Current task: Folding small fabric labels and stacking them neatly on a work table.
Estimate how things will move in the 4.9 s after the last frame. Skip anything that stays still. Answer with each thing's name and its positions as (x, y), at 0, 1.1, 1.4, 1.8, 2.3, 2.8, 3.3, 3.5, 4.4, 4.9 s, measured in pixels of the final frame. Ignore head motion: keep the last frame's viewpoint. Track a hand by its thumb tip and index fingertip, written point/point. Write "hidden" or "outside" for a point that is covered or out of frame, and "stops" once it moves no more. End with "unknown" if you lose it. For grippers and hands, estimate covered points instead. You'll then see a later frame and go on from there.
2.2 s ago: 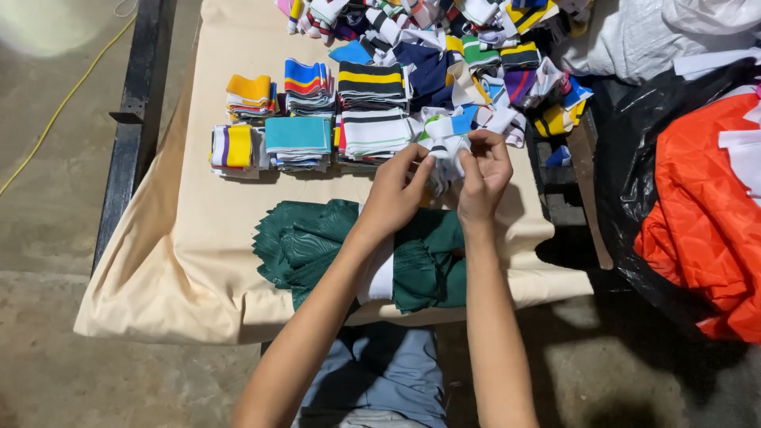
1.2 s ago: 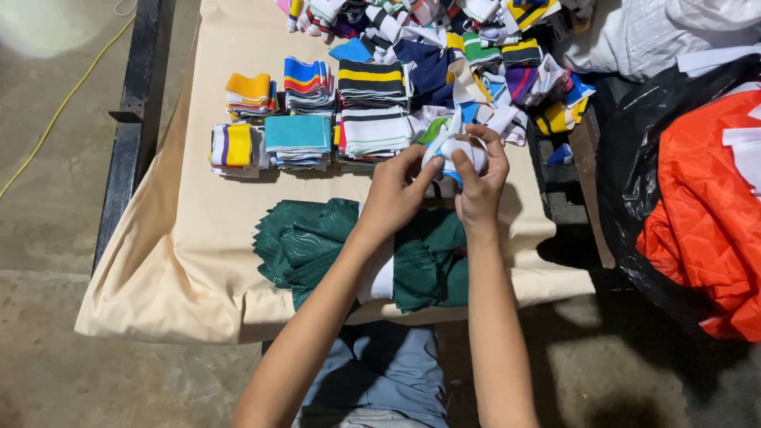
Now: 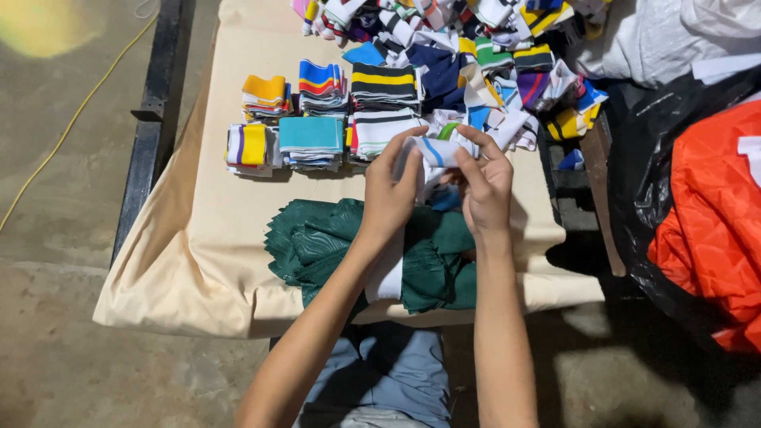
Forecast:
white fabric label with blue stripe: (435, 156) (399, 158) (395, 154) (399, 174) (362, 193) (370, 217) (399, 176) (395, 178) (383, 177) (394, 187)
left hand: (415, 150)/(427, 126) (311, 213)/(330, 202) (284, 193)/(291, 200) (391, 180)/(395, 176) (355, 203)/(361, 193) (363, 214)/(362, 252) (391, 175)/(411, 199) (382, 163)/(400, 189) (370, 170)/(391, 188) (382, 177)/(394, 194)
right hand: (455, 152)/(460, 128) (496, 84)/(481, 81) (516, 87)/(506, 86) (452, 115)/(447, 100) (420, 170)/(421, 166) (403, 190)/(408, 185) (423, 156)/(414, 157) (418, 169)/(413, 168) (402, 181)/(396, 180) (423, 166)/(411, 183)

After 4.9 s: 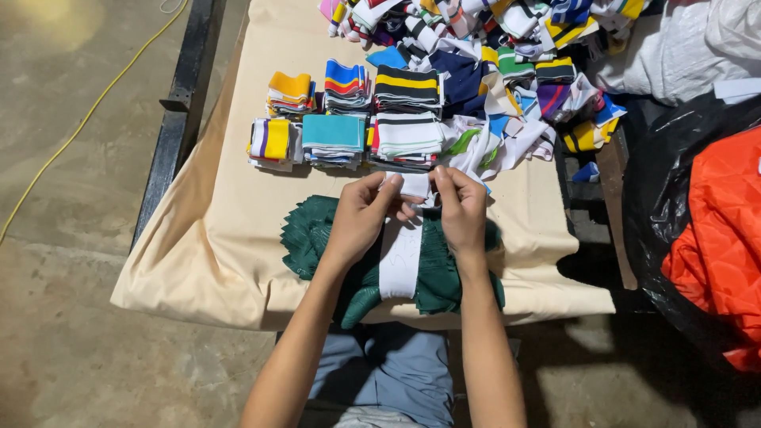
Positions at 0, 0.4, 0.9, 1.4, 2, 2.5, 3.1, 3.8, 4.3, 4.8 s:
white fabric label with blue stripe: (411, 187) (410, 187) (430, 189) (420, 184) (425, 171) (418, 167) (410, 170) (412, 169) (412, 174) (413, 164)
left hand: (401, 176)/(411, 193) (400, 178)/(406, 197) (409, 212)/(391, 232) (350, 189)/(352, 212) (351, 168)/(351, 165) (404, 157)/(400, 159) (413, 162)/(411, 167) (395, 160)/(398, 160) (389, 160)/(396, 154) (380, 156)/(383, 151)
right hand: (440, 168)/(428, 184) (436, 169)/(424, 203) (464, 168)/(461, 150) (504, 159)/(495, 145) (507, 159)/(509, 151) (448, 154)/(453, 142) (419, 159)/(418, 147) (455, 166)/(453, 149) (430, 165)/(440, 152) (441, 162)/(454, 154)

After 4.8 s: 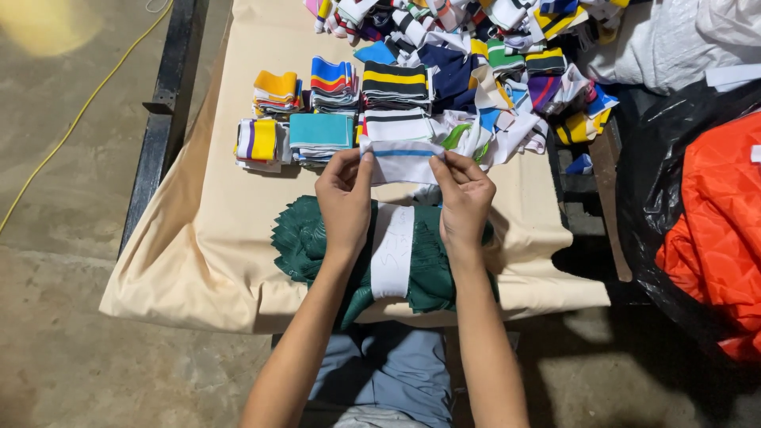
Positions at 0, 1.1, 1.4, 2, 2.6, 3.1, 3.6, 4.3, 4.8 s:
white fabric label with blue stripe: (402, 162) (405, 170) (401, 172) (375, 173) (250, 136) (246, 139) (256, 139) stops
left hand: (368, 154)/(371, 149) (396, 163)/(398, 153) (395, 163)/(397, 154) (374, 168)/(366, 156) (241, 136)/(230, 132) (247, 145)/(234, 142) (457, 162)/(449, 162) (477, 215)/(462, 191) (467, 192)/(471, 179)
right hand: (431, 159)/(444, 151) (424, 168)/(421, 158) (404, 173)/(405, 164) (387, 170)/(390, 163) (257, 124)/(260, 122) (256, 147)/(265, 142) (465, 208)/(479, 139) (484, 157)/(491, 156) (495, 159)/(509, 135)

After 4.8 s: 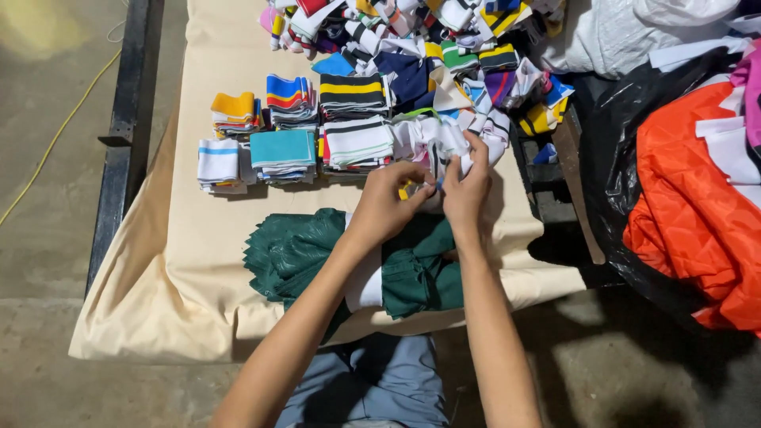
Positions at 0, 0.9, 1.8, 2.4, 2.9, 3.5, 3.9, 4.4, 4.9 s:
white fabric label with black stripe and green edge: (442, 155) (390, 187) (344, 196) (363, 196) (366, 203) (351, 160) (367, 191) (369, 195) (370, 199)
left hand: (429, 191)/(432, 177) (359, 201)/(358, 175) (324, 167)/(344, 171) (300, 155)/(326, 140) (251, 131)/(231, 81) (350, 163)/(367, 172) (368, 187)/(380, 209) (355, 182)/(366, 210) (357, 189)/(368, 213)
right hand: (456, 155)/(467, 131) (423, 142)/(425, 143) (347, 177)/(346, 173) (436, 148)/(425, 138) (486, 125)/(495, 87) (369, 192)/(355, 180) (395, 189)/(397, 146) (390, 183)/(388, 174) (387, 189)/(384, 181)

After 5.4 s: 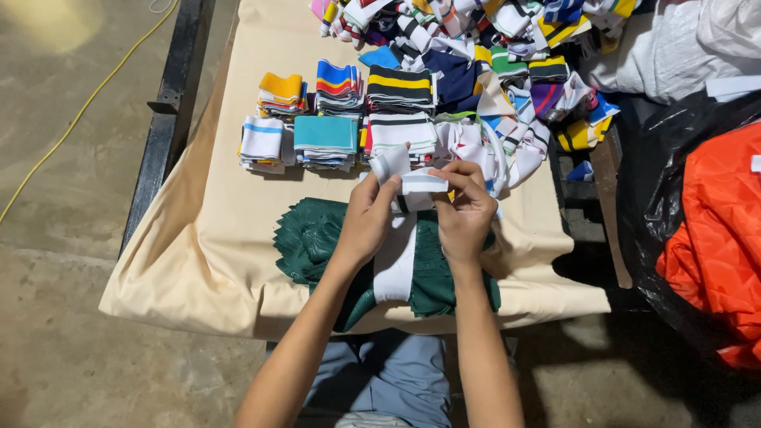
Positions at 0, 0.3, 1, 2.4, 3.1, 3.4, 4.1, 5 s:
white fabric label with black stripe and green edge: (410, 184) (412, 193) (417, 196) (409, 171) (359, 161) (355, 168) (410, 173) (423, 181)
left hand: (394, 174)/(409, 166) (399, 175)/(424, 167) (407, 182)/(435, 181) (387, 149)/(422, 165) (211, 106)/(232, 74) (212, 129)/(231, 96) (404, 176)/(414, 147) (440, 214)/(429, 166)
right hand: (426, 181)/(432, 170) (424, 194)/(433, 190) (413, 190)/(419, 188) (413, 194)/(417, 198) (500, 183)/(476, 197) (483, 185)/(487, 191) (421, 170)/(430, 158) (419, 170)/(440, 161)

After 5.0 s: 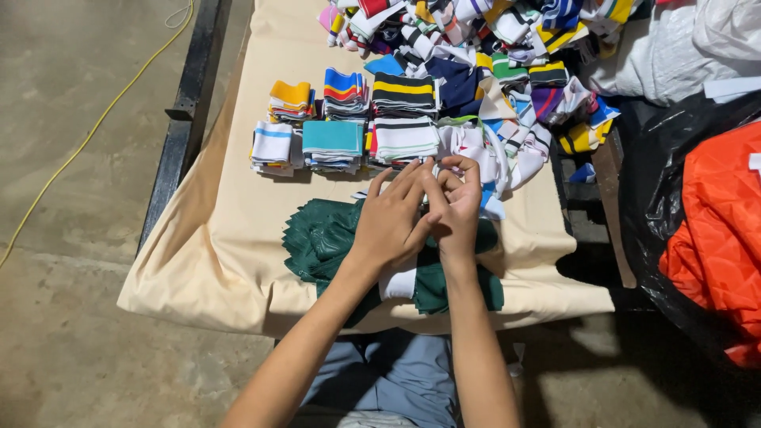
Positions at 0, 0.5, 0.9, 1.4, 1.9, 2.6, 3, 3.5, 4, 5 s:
white fabric label with black stripe and green edge: (428, 184) (416, 169) (395, 177) (406, 198) (413, 187) (421, 189) (412, 199) (410, 200) (346, 150) (343, 143)
left hand: (444, 215)/(434, 170) (373, 186)/(447, 199) (361, 140)/(384, 117) (337, 139)/(360, 135) (388, 166)/(430, 161) (382, 169)/(390, 136) (405, 194)/(397, 177) (394, 193)/(387, 159) (324, 141)/(305, 119) (322, 125)/(318, 109)
right hand: (424, 174)/(444, 165) (433, 151)/(450, 138) (453, 208)/(468, 197) (463, 213)/(477, 202) (420, 187)/(432, 174) (438, 172)/(455, 159) (443, 184)/(459, 170) (412, 194)/(398, 179) (361, 145)/(370, 136) (335, 159)/(344, 142)

